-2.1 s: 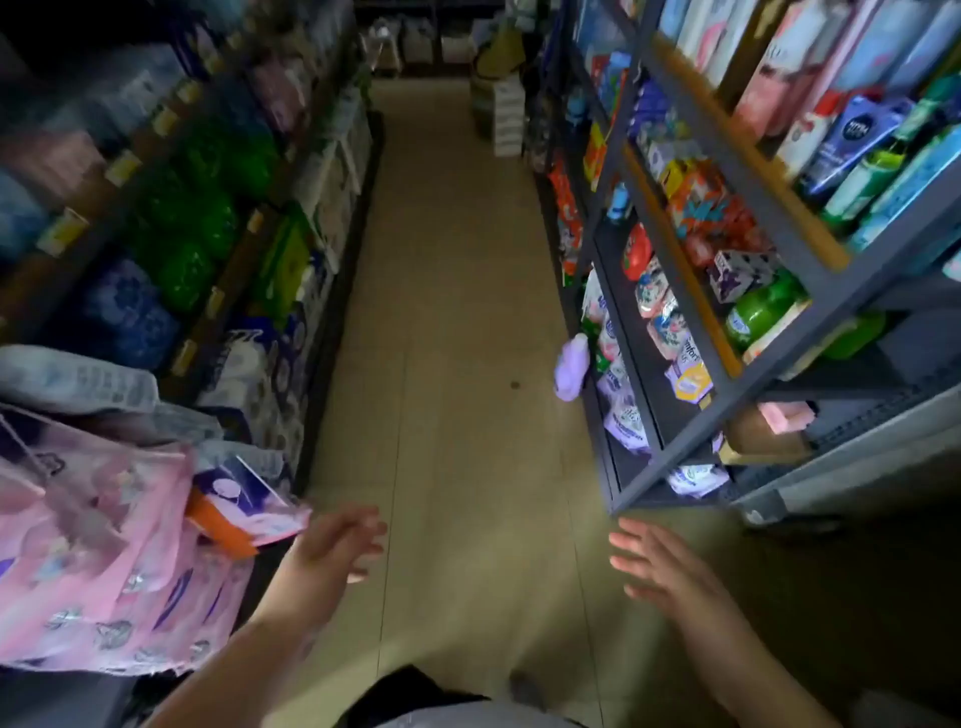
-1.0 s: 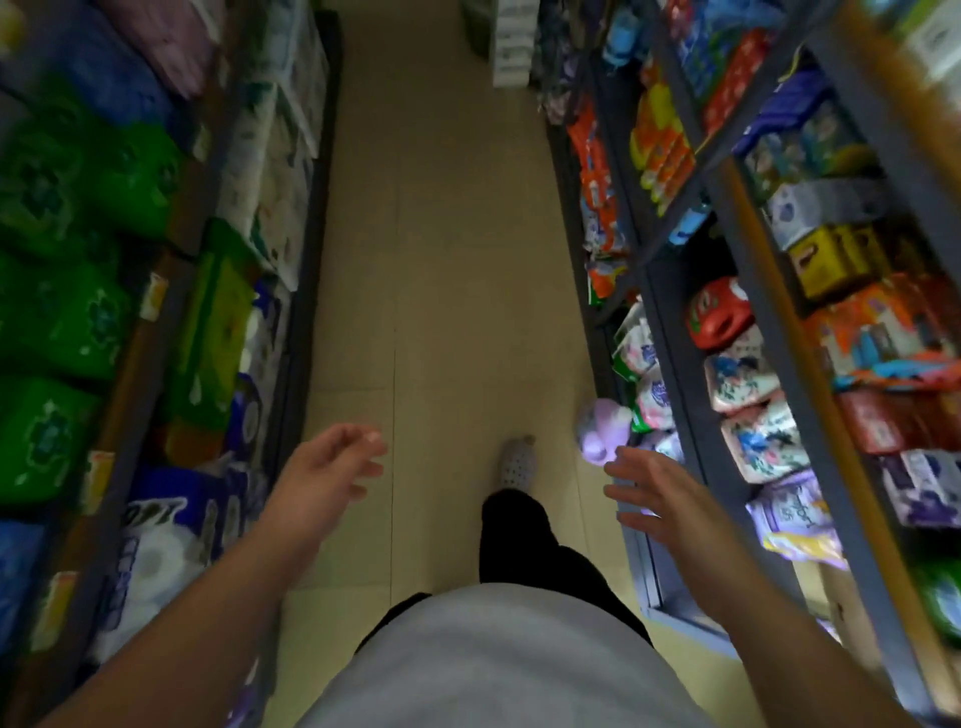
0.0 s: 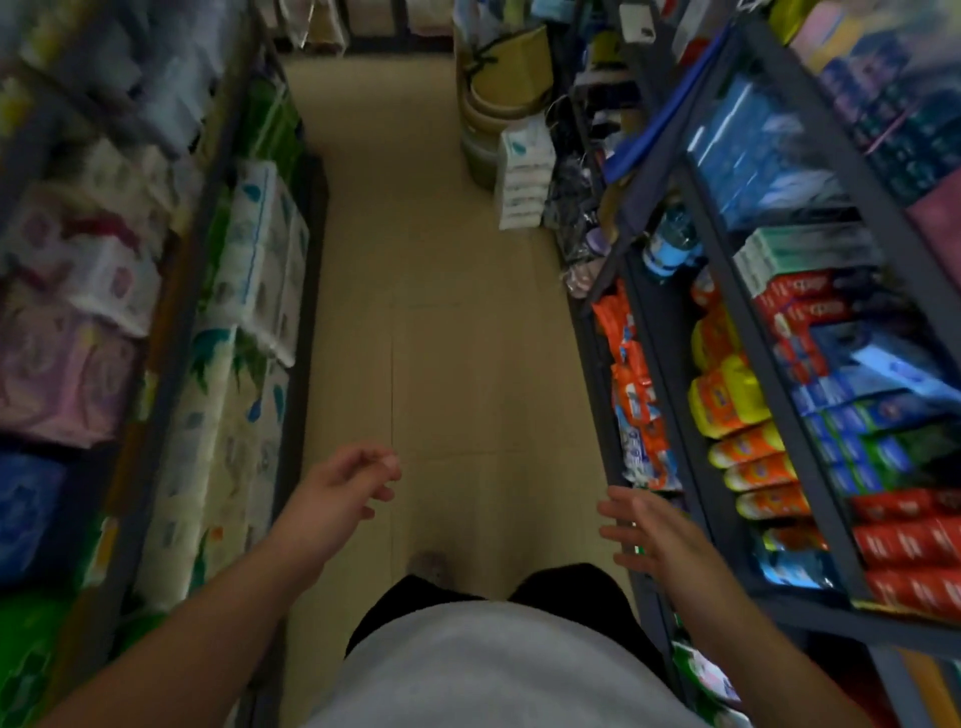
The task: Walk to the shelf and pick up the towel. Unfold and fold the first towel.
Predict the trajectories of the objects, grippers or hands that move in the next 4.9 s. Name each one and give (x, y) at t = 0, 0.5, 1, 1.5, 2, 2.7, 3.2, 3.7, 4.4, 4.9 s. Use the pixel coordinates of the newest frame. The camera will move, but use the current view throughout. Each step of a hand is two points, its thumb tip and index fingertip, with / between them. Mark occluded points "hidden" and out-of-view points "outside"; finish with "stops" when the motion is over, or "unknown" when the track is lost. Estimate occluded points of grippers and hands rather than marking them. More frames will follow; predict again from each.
left hand: (390, 454)/(398, 458) (423, 230)/(429, 235) (483, 72)/(487, 83) outside outside outside outside outside outside outside
right hand: (635, 491)/(603, 489) (592, 186)/(575, 189) (619, 75)/(603, 88) outside outside outside outside outside outside outside

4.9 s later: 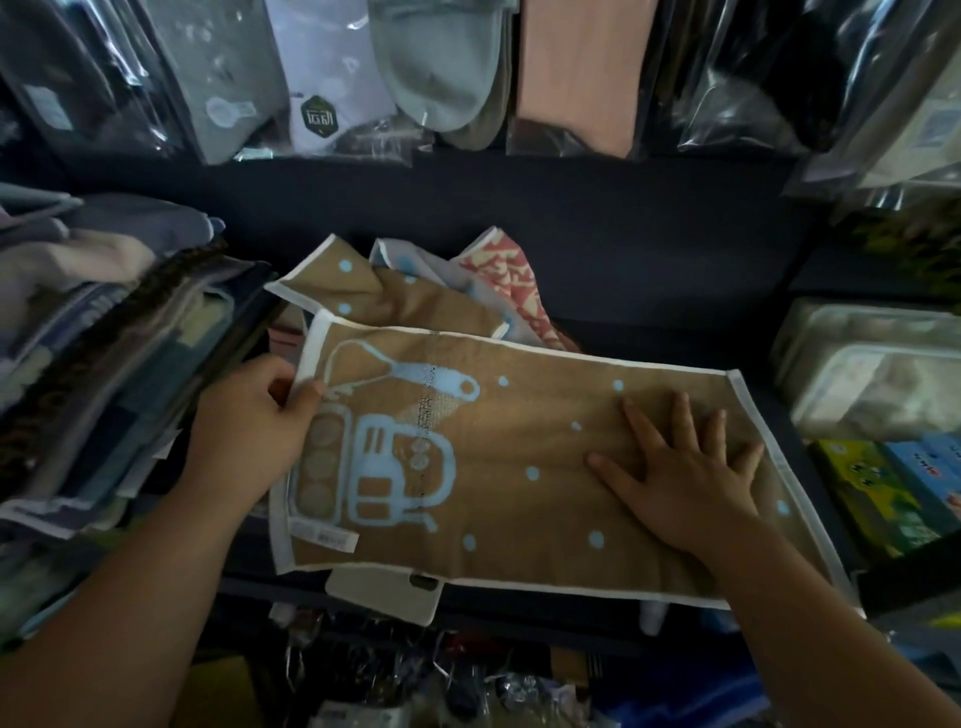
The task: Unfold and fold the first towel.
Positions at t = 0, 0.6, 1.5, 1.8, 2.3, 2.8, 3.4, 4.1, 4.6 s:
blue and brown excavator towel: (526, 465) (501, 466) (649, 512) (654, 514) (652, 496) (643, 497) (638, 505) (650, 502) (642, 487)
left hand: (320, 379)/(306, 401) (321, 378)/(338, 366) (720, 404)/(709, 373) (685, 419)/(683, 383) (647, 471)/(609, 398) (629, 484)/(596, 396) (615, 479)/(582, 393) (589, 504)/(562, 465) (553, 455)/(577, 432)
right hand: (594, 453)/(628, 397) (532, 465)/(562, 395) (788, 458)/(750, 444) (733, 476)/(724, 452) (778, 497)/(762, 447) (773, 550)/(772, 515) (694, 500)/(714, 437) (663, 506)/(664, 434) (651, 489)/(664, 425)

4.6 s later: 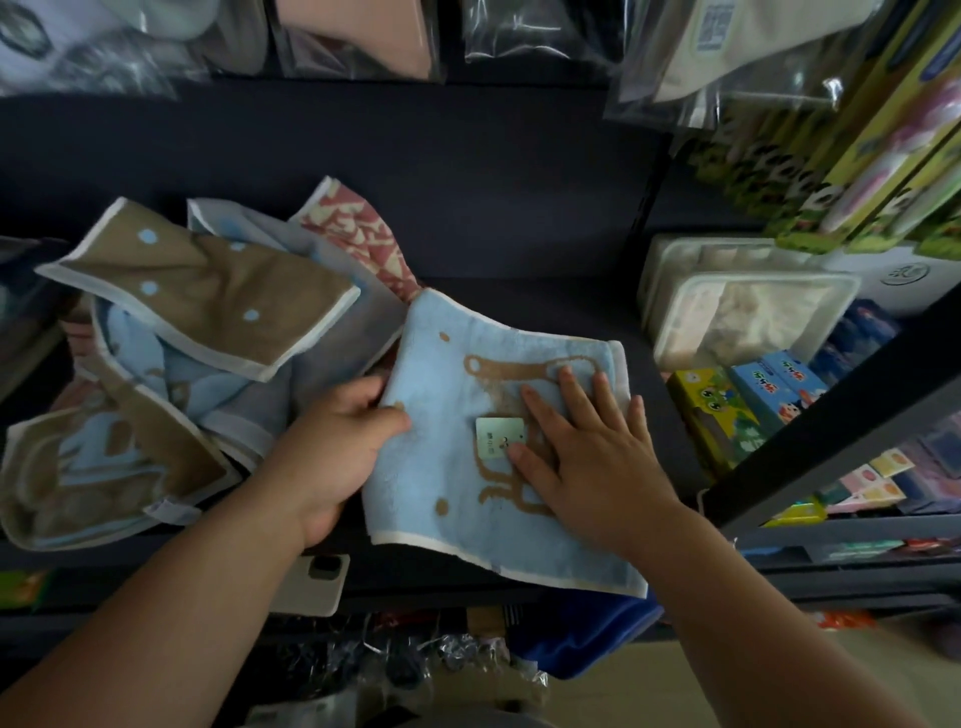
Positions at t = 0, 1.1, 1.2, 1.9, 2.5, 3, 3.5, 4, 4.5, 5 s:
blue and brown excavator towel: (503, 443) (502, 413) (504, 414) (480, 438) (483, 431) (475, 434) (480, 436) (482, 428) (533, 416) (561, 407)
left hand: (407, 424)/(431, 397) (558, 414)/(556, 410) (552, 409)/(550, 395) (441, 524)/(446, 513) (492, 486)/(474, 404) (503, 433)/(472, 397) (523, 500)/(477, 350) (453, 472)/(443, 447) (496, 422)/(471, 359) (557, 347)/(564, 316)
right hand: (513, 444)/(529, 377) (549, 399)/(537, 371) (536, 402)/(537, 369) (501, 413)/(512, 375) (487, 362)/(484, 321) (484, 390)/(473, 344) (498, 390)/(502, 340) (489, 385)/(521, 342) (539, 442)/(569, 379) (553, 435)/(585, 374)

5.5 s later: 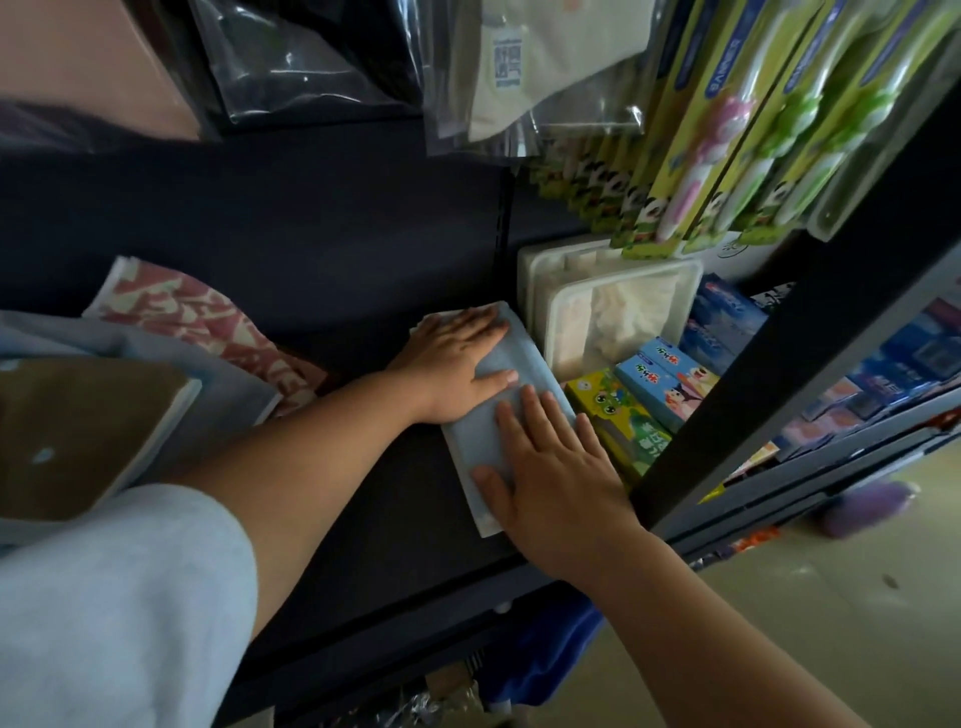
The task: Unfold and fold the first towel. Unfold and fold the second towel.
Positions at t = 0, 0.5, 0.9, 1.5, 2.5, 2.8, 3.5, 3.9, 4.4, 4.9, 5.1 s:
blue and brown excavator towel: (488, 420) (444, 336) stops
blue and brown excavator towel: (75, 435) (75, 435) (75, 435) outside (123, 618) (130, 598) (283, 580) (284, 618) (276, 555) (274, 535) (225, 543)
left hand: (512, 368)/(502, 313) (356, 392)/(331, 342) (44, 574)/(41, 552) outside (117, 524)/(113, 525) outside outside outside outside outside outside
right hand: (479, 458)/(503, 389) (372, 454)/(387, 373) (170, 538)/(162, 449) (50, 353)/(62, 397) (163, 546)/(166, 429) (261, 389)/(282, 400) (454, 311)/(478, 325) (476, 301)/(489, 311) (368, 411)/(390, 349) (307, 537)/(304, 440) (280, 539)/(283, 443)

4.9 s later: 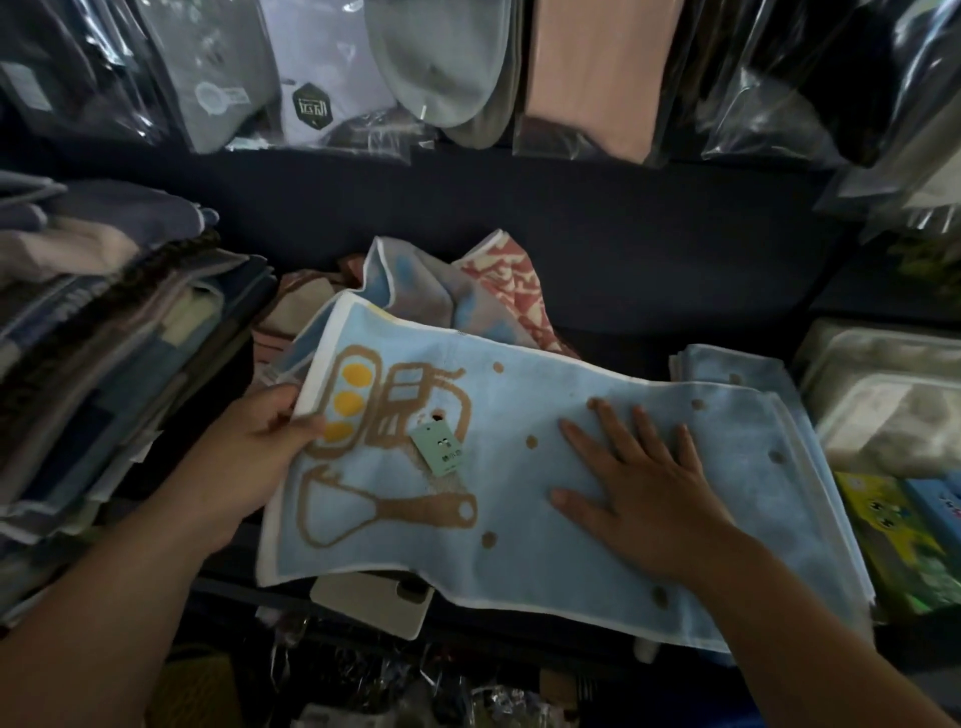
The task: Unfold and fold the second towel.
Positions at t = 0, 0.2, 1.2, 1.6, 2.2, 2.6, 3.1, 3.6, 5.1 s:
blue and brown excavator towel: (541, 473) (511, 460) (637, 497) (646, 499) (641, 501) (630, 506) (630, 518) (632, 514) (615, 507)
left hand: (326, 413)/(344, 409) (297, 366)/(313, 361) (763, 458)/(770, 448) (638, 419)/(620, 375) (609, 480)/(584, 401) (600, 527)/(533, 525) (562, 394)/(552, 398) (567, 365)/(544, 359) (546, 434)/(573, 413)
right hand: (556, 488)/(567, 412) (533, 479)/(547, 408) (784, 457)/(766, 446) (808, 479)/(802, 428) (770, 542)/(769, 493) (620, 497)/(619, 425) (619, 512)/(608, 446) (649, 454)/(680, 398) (643, 499)/(633, 437)

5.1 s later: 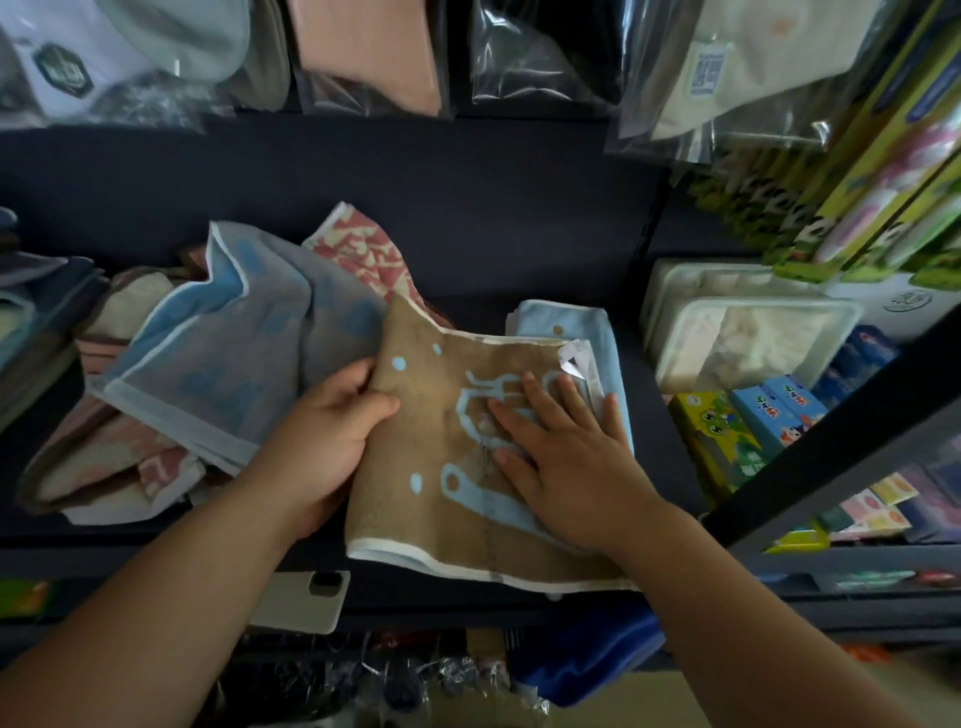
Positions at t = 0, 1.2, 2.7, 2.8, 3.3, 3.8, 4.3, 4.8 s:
blue and brown excavator towel: (480, 458) (552, 465) (495, 496) (503, 465) (550, 390) (569, 386) (563, 388) (565, 411)
left hand: (396, 398)/(420, 373) (573, 396)/(562, 352) (523, 424)/(540, 360) (502, 468)/(520, 403) (474, 301)/(479, 289) (577, 293)/(582, 281) (540, 294)/(536, 285) (557, 308)/(551, 295)
right hand: (498, 444)/(493, 389) (591, 433)/(575, 403) (539, 355)/(545, 338) (558, 317)/(568, 323) (672, 434)/(670, 378) (627, 454)/(626, 444) (606, 419)/(625, 387) (587, 454)/(602, 428)

